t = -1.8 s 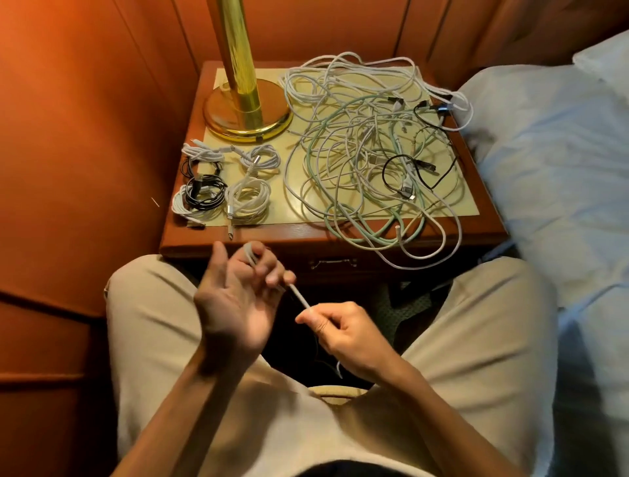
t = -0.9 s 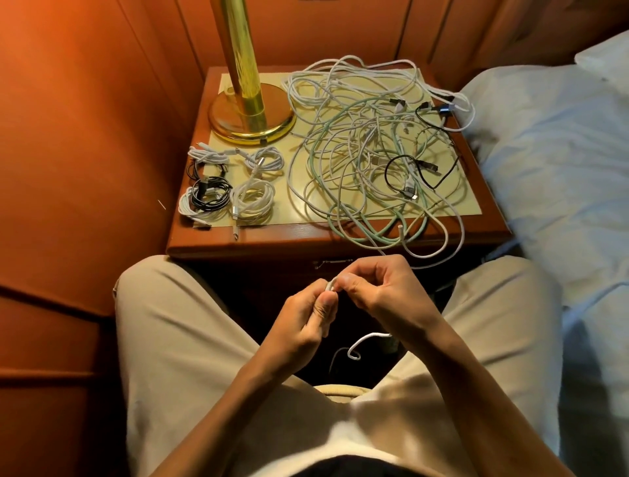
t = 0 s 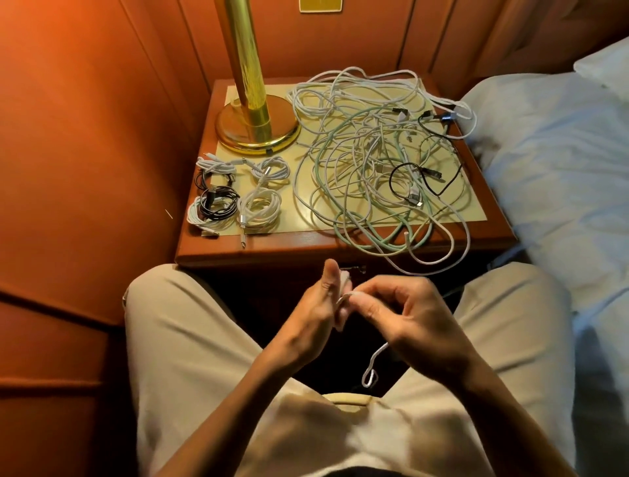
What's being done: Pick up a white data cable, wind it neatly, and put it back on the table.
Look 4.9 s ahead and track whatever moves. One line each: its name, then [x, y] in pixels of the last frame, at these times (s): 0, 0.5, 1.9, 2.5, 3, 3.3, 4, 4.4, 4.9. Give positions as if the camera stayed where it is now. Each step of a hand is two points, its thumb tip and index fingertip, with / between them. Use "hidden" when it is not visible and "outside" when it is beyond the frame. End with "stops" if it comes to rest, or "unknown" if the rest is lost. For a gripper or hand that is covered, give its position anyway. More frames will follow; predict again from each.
white data cable: [344, 293] [324, 258] [324, 291] [339, 310] [332, 330] [339, 313] [349, 319] [360, 311] [365, 296]
left hand: [334, 256]/[351, 305] [301, 235]/[324, 265] [324, 274]/[337, 285] [332, 278]/[321, 317] [322, 280]/[329, 297] [336, 291]/[339, 281] [348, 291]/[349, 313] [357, 281]/[351, 310] [364, 268]/[356, 290]
right hand: [348, 296]/[341, 307] [360, 286]/[347, 267] [339, 306]/[335, 316] [351, 290]/[333, 287] [329, 306]/[339, 325] [339, 284]/[348, 307] [368, 293]/[363, 304] [383, 279]/[373, 269] [377, 279]/[382, 251]

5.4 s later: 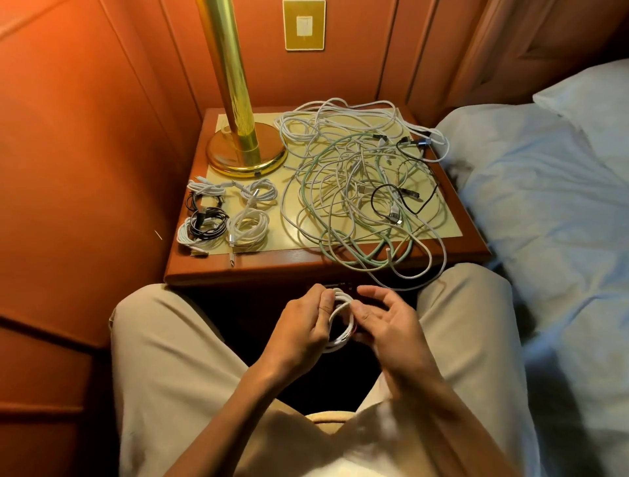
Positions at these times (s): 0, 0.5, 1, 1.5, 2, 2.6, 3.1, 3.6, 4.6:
white data cable: [336, 320] [330, 315] [335, 317] [342, 324] [348, 316] [335, 346] [335, 340] [330, 332] [329, 332]
left hand: [335, 290]/[334, 314] [313, 281]/[309, 305] [319, 292]/[333, 317] [332, 293]/[345, 317] [335, 311]/[326, 346] [329, 335]/[328, 348] [318, 331]/[313, 350] [315, 334]/[325, 346] [319, 337]/[316, 319]
right hand: [352, 302]/[354, 288] [351, 303]/[347, 326] [351, 319]/[340, 304] [348, 329]/[333, 309] [354, 329]/[362, 279] [344, 338]/[334, 333] [343, 336]/[337, 326] [346, 326]/[335, 310] [342, 326]/[337, 314]

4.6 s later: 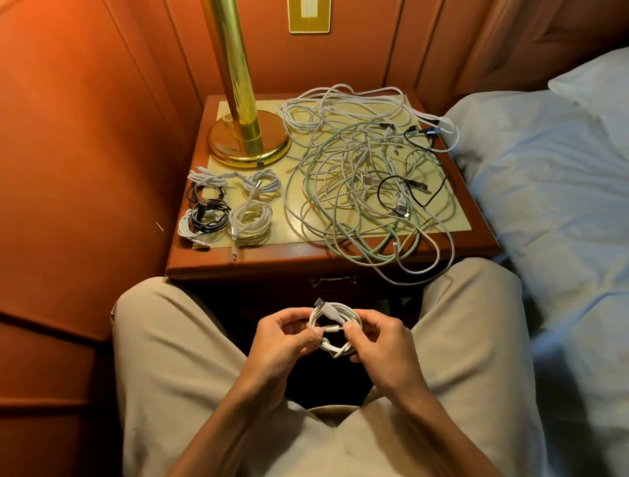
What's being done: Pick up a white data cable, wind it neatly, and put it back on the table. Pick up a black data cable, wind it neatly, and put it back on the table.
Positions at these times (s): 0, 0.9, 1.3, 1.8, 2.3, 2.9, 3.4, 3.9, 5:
white data cable: [334, 328] [304, 304] [275, 235] [265, 127] [258, 162] [260, 136] [293, 203] [284, 205] [282, 230]
left hand: [323, 333]/[320, 314] [294, 302]/[292, 287] [264, 237]/[263, 219] [188, 160]/[197, 149] [208, 181]/[212, 178] [251, 140]/[252, 130] [252, 199]/[261, 193] [258, 198]/[271, 202] [282, 226]/[283, 209]
right hand: [347, 321]/[342, 309] [307, 304]/[301, 282] [292, 234]/[295, 233] [277, 123]/[275, 124] [270, 156]/[268, 152] [281, 132]/[282, 120] [311, 199]/[303, 187] [298, 195]/[298, 174] [301, 228]/[298, 222]

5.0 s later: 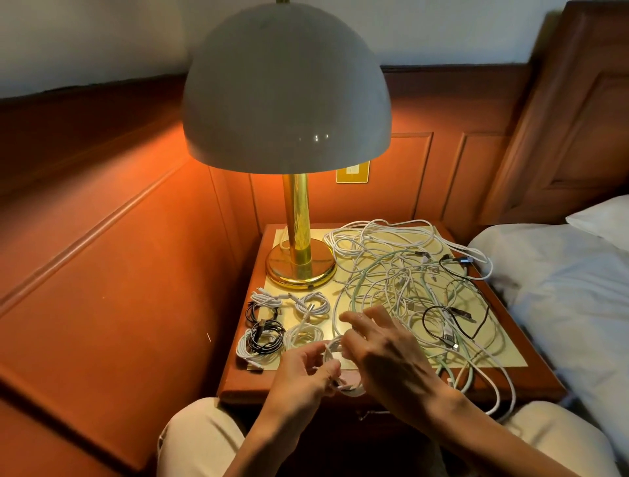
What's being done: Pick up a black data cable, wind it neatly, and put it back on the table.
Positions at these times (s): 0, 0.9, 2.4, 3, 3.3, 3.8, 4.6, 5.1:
white data cable: [343, 366] [309, 289] [308, 294] stops
black data cable: [447, 323] [447, 323] [445, 315] [469, 280] [404, 293] [408, 291] [367, 265] [379, 318]
left hand: [341, 359]/[344, 344] [271, 288]/[270, 279] [434, 265]/[429, 277] [486, 302]/[503, 280] [377, 259]/[384, 250] [400, 301]/[420, 299] [360, 251]/[361, 243] [377, 313]/[396, 317]
right hand: [356, 360]/[355, 355] [315, 283]/[317, 281] [455, 298]/[446, 292] [479, 281]/[468, 272] [441, 323]/[435, 314] [429, 268]/[428, 257] [396, 291]/[387, 285] [400, 287]/[389, 283]

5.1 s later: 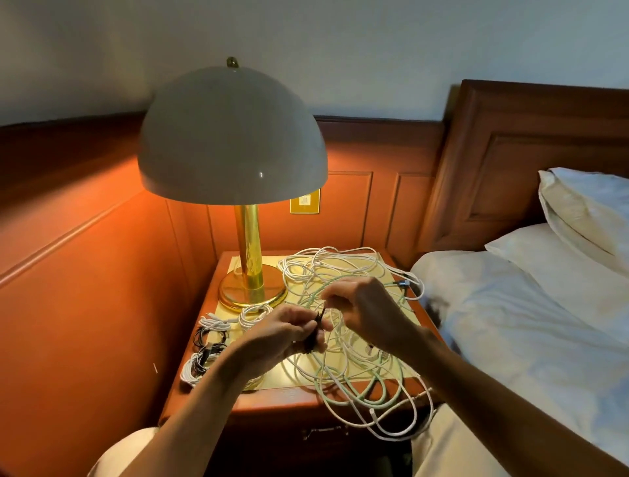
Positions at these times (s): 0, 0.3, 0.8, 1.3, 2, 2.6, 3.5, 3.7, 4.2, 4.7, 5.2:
black data cable: [313, 332] [318, 330] [318, 318] [326, 402] outside outside [306, 465] [316, 462] [318, 476] outside [317, 471]
left hand: [312, 328]/[328, 331] [307, 344]/[321, 344] [316, 312]/[329, 313] [325, 388]/[326, 406] outside [322, 476]/outside [295, 452]/[302, 454] [301, 459]/[312, 462] [303, 464]/[308, 459] [305, 470]/outside [304, 457]/[317, 466]
right hand: [331, 304]/[322, 300] [331, 319]/[317, 310] [326, 302]/[325, 310] [324, 378]/[332, 393] outside/[317, 476] outside/[340, 439] [341, 470]/outside outside/[337, 469] outside/[322, 469] outside/[327, 471] outside

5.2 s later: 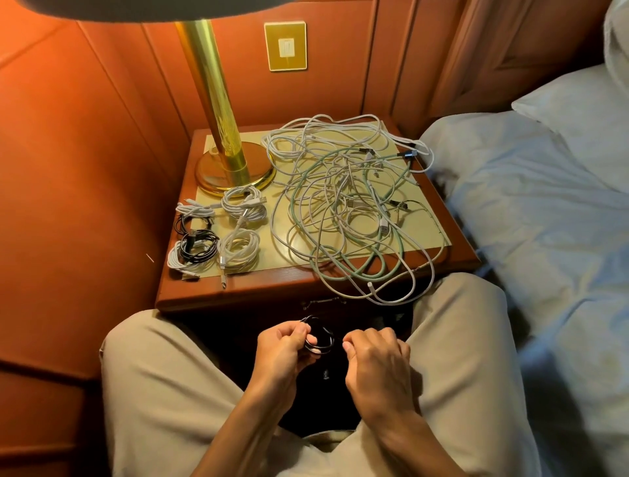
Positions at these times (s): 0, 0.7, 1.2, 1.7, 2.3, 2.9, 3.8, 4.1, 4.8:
black data cable: [316, 335] [326, 335] [329, 336] [326, 337] [325, 345] [336, 333] [328, 341] [336, 335] [339, 345]
left hand: [303, 325]/[316, 332] [314, 324]/[322, 328] [317, 326]/[323, 335] [319, 322]/[320, 347] [325, 345]/[325, 343] [326, 347]/[332, 351] [338, 362]/[353, 339] [345, 333]/[347, 329] [336, 324]/[342, 331]
right hand: [341, 353]/[339, 352] [342, 346]/[334, 338] [330, 348]/[340, 324] [327, 353]/[327, 327] [335, 343]/[325, 353] [358, 336]/[345, 336] [353, 333]/[345, 339] [355, 330]/[347, 336] [336, 339]/[326, 325]

